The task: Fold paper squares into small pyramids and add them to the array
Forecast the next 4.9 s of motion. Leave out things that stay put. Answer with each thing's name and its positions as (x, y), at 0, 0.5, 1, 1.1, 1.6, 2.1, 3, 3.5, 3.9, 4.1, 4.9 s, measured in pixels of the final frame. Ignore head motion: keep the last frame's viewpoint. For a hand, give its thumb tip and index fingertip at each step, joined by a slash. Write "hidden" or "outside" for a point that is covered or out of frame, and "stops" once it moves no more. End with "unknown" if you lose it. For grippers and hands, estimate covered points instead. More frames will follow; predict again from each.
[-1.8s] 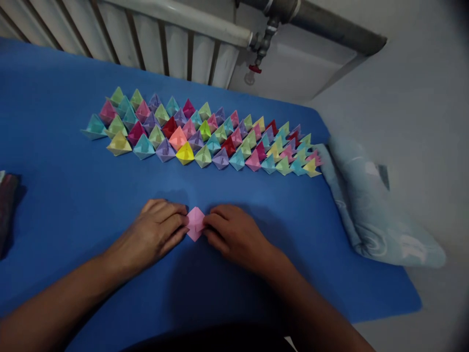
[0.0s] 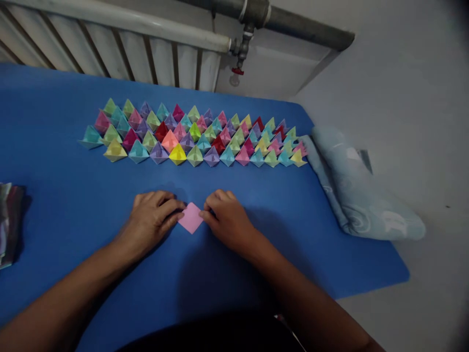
folded pink origami paper: (191, 218) (192, 218) (191, 218) (190, 218) (187, 226) (202, 187) (199, 201) (198, 201) (199, 201) (194, 206) (194, 207)
left hand: (182, 211)/(185, 207) (170, 228)/(191, 218) (192, 208)/(198, 204) (190, 206)/(197, 201) (180, 218)/(185, 214) (202, 197)/(191, 192) (197, 208)/(189, 199) (194, 203)/(195, 204) (194, 197)/(197, 200) (190, 208)/(194, 210) (189, 214)/(189, 213)
right hand: (202, 210)/(205, 214) (201, 210)/(205, 212) (203, 210)/(206, 213) (203, 211)/(206, 212) (212, 198)/(213, 200) (205, 198)/(206, 197) (199, 205)/(196, 201) (201, 203)/(199, 205) (201, 198)/(200, 197) (198, 209)/(196, 206) (203, 212)/(201, 212)

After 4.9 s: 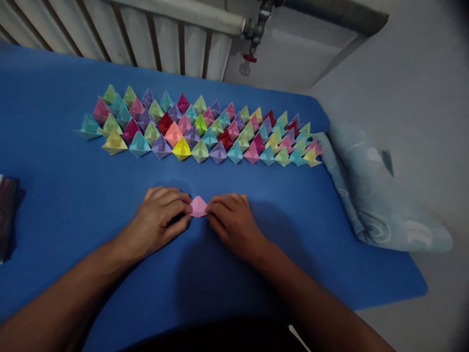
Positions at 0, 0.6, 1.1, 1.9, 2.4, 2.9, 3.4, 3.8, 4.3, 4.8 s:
folded pink origami paper: (198, 207) (199, 204) (199, 205) (198, 205) (197, 206) (196, 204) (204, 207) (202, 204) (188, 189) (198, 194)
left hand: (192, 215)/(192, 213) (191, 206)/(187, 209) (193, 204)/(185, 209) (183, 223)/(197, 211) (180, 223)/(192, 212) (178, 222)/(194, 211) (199, 206)/(200, 203) (201, 206)/(203, 205) (187, 187)/(190, 192) (199, 191)/(198, 185)
right hand: (207, 213)/(205, 212) (209, 207)/(210, 210) (209, 205)/(211, 209) (207, 204)/(211, 205) (209, 204)/(212, 205) (209, 205)/(213, 206) (210, 206)/(209, 205) (224, 190)/(220, 191) (196, 191)/(199, 189) (205, 188)/(198, 185)

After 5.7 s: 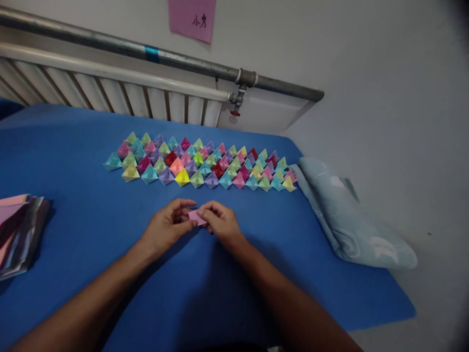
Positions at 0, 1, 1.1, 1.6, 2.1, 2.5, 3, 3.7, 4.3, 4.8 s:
folded pink origami paper: (197, 217) (202, 215) (201, 216) (198, 221) (196, 222) (196, 222) (195, 228) stops
left hand: (201, 220)/(196, 204) (202, 221)/(191, 231) (203, 223)/(191, 232) (201, 217)/(192, 228) (201, 216)/(192, 227) (203, 217)/(193, 226) (202, 220)/(193, 228) (192, 225)/(191, 224) (188, 235)/(192, 232) (190, 233)/(193, 230)
right hand: (198, 209)/(200, 213) (200, 214)/(205, 223) (201, 215)/(205, 225) (195, 226)/(200, 231) (192, 229)/(198, 233) (194, 231)/(197, 235) (200, 224)/(201, 217) (200, 228)/(192, 230) (200, 234)/(195, 235) (201, 233)/(198, 236)

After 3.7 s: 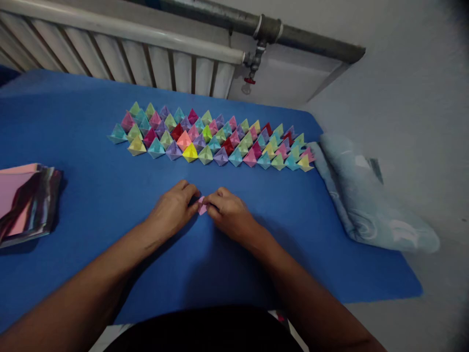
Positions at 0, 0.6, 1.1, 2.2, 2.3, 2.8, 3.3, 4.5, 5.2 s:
left hand: (201, 200)/(200, 200) (197, 210)/(201, 208) (199, 208)/(202, 206) (199, 200)/(194, 206) (199, 199)/(193, 205) (197, 197)/(193, 203) (194, 207)/(201, 203) (186, 209)/(198, 201) (186, 209)/(199, 202)
right hand: (209, 204)/(201, 205) (209, 209)/(204, 211) (210, 208)/(206, 211) (206, 200)/(211, 207) (207, 200)/(212, 208) (209, 200)/(211, 206) (202, 197)/(210, 204) (202, 203)/(211, 201) (207, 203)/(215, 202)

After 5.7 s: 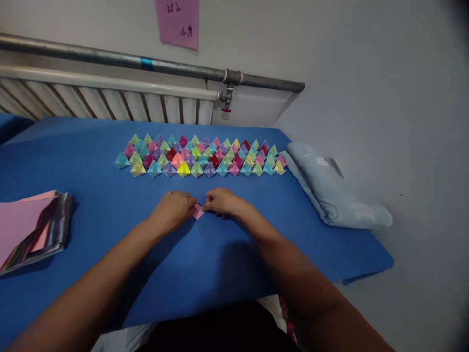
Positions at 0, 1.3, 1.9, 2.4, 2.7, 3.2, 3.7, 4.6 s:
folded pink origami paper: (198, 211) (195, 186) (197, 191) (198, 194) (198, 193) (197, 196) (196, 201) (196, 202)
left hand: (196, 209)/(192, 215) (195, 191)/(187, 185) (196, 194)/(192, 193) (197, 198)/(194, 198) (197, 197)/(192, 199) (195, 195)/(195, 196) (193, 205)/(194, 208) (194, 205)/(194, 206)
right hand: (203, 210)/(208, 207) (196, 190)/(200, 192) (199, 192)/(205, 197) (199, 196)/(202, 199) (199, 195)/(199, 196) (200, 197)/(199, 202) (198, 206)/(197, 205) (201, 205)/(200, 208)

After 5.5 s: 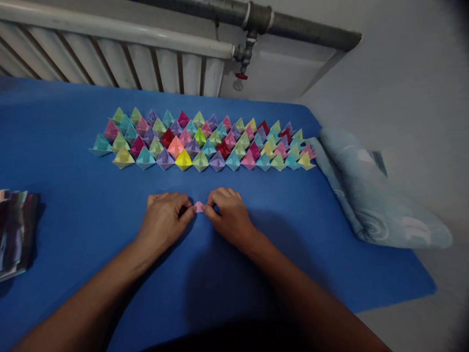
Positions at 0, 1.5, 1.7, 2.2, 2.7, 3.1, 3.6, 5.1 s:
left hand: (194, 207)/(188, 213) (185, 218)/(196, 209) (183, 222)/(192, 211) (183, 225)/(193, 212) (183, 222)/(194, 213) (195, 218)/(203, 211) (197, 220)/(206, 213) (189, 214)/(196, 210)
right hand: (204, 203)/(210, 210) (199, 207)/(196, 207) (197, 208)/(197, 207) (195, 207)/(198, 208) (207, 206)/(201, 203) (206, 207)/(203, 204) (208, 207)/(205, 202) (202, 210)/(202, 210)

